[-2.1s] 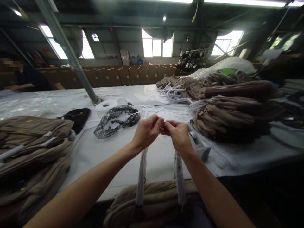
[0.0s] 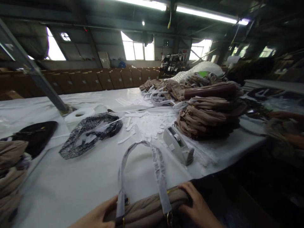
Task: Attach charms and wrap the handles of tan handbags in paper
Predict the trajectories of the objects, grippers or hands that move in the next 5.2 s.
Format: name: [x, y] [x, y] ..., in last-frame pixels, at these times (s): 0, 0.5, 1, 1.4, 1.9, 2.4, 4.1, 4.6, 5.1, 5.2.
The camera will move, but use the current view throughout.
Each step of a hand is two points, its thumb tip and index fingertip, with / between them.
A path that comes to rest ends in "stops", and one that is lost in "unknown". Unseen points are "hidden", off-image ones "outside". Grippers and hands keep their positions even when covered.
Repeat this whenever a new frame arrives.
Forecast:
tan handbag with paper-wrapped handles: [148, 211] [135, 189] [124, 173] [126, 174] [125, 164] [124, 162] [128, 174] [117, 180] stops

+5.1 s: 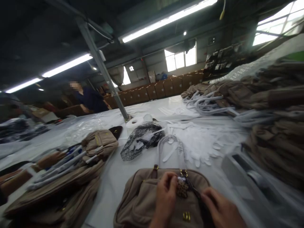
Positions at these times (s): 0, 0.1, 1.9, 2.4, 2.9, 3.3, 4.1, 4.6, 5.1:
leopard-print charm with braided cord: [182, 187] [181, 191] [181, 192] [176, 190] [173, 189] [174, 189] [173, 189] [176, 188] [178, 189]
left hand: [176, 177]/[178, 181] [177, 179]/[177, 180] [187, 182]/[184, 181] [183, 175]/[182, 182] [181, 176]/[181, 186] [181, 179]/[181, 185] [181, 179]/[181, 183] [181, 178]/[184, 181] [183, 180]/[182, 180]

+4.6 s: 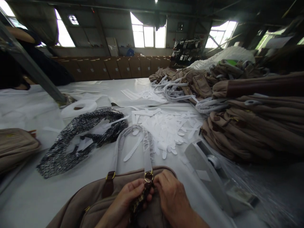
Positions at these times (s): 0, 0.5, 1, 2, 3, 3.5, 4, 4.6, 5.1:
leopard-print charm with braided cord: [141, 198] [144, 197] [140, 194] [141, 195] [147, 195] [151, 180] [155, 194] stops
left hand: [148, 184]/[151, 184] [150, 187]/[150, 183] [146, 182]/[148, 180] [147, 181]/[149, 178] [149, 181]/[148, 186] unknown
right hand: [160, 183]/[155, 188] [158, 180]/[154, 184] [161, 181]/[159, 186] [161, 181]/[157, 187] [157, 182]/[151, 183] [154, 192]/[149, 195] [158, 177]/[153, 178] [156, 176]/[152, 179] [148, 171]/[147, 174]

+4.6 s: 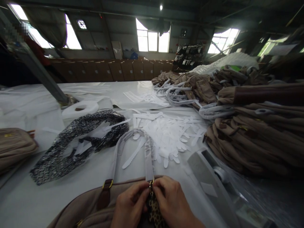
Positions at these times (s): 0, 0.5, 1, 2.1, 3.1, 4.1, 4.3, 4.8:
leopard-print charm with braided cord: [155, 210] [155, 212] [155, 203] [156, 193] [151, 195] [160, 198] [143, 191] [144, 188]
left hand: [151, 191]/[152, 187] [147, 181]/[148, 185] [149, 173]/[149, 180] [150, 170]/[152, 177] [147, 179]/[154, 179] [141, 172]/[143, 175] [142, 166]/[140, 171] [148, 173]/[150, 170]
right hand: [157, 187]/[152, 192] [149, 183]/[147, 186] [154, 179]/[152, 185] [158, 177]/[158, 179] [156, 176]/[154, 181] [167, 194]/[168, 194] [163, 195]/[161, 180] [165, 164]/[162, 161]

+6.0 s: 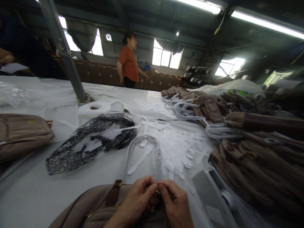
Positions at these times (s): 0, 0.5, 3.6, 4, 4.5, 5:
tan handbag with paper-wrapped handles: [119, 209] [119, 209] outside outside outside outside
leopard-print charm with braided cord: [153, 200] [153, 200] outside stops
small white paper strip: hidden hidden [176, 173] [181, 176] outside [95, 212]
left hand: [159, 184]/[157, 191] [159, 183]/[156, 192] outside [85, 225]/[95, 218] outside outside
right hand: [161, 186]/[155, 185] [161, 186]/[155, 185] [182, 170]/[178, 172] [188, 174]/[184, 172] [96, 225]/[107, 227] [89, 215]/[97, 220]

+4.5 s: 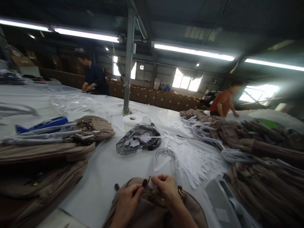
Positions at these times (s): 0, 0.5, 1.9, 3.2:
small white paper strip: [152, 183] [150, 172] [139, 183] [143, 182]
left hand: [143, 186]/[147, 188] [142, 187]/[147, 187] [141, 187]/[141, 181] [142, 188]/[143, 188]
right hand: [152, 176]/[155, 182] [149, 171]/[149, 177] [141, 184]/[140, 186] [145, 186]/[145, 188]

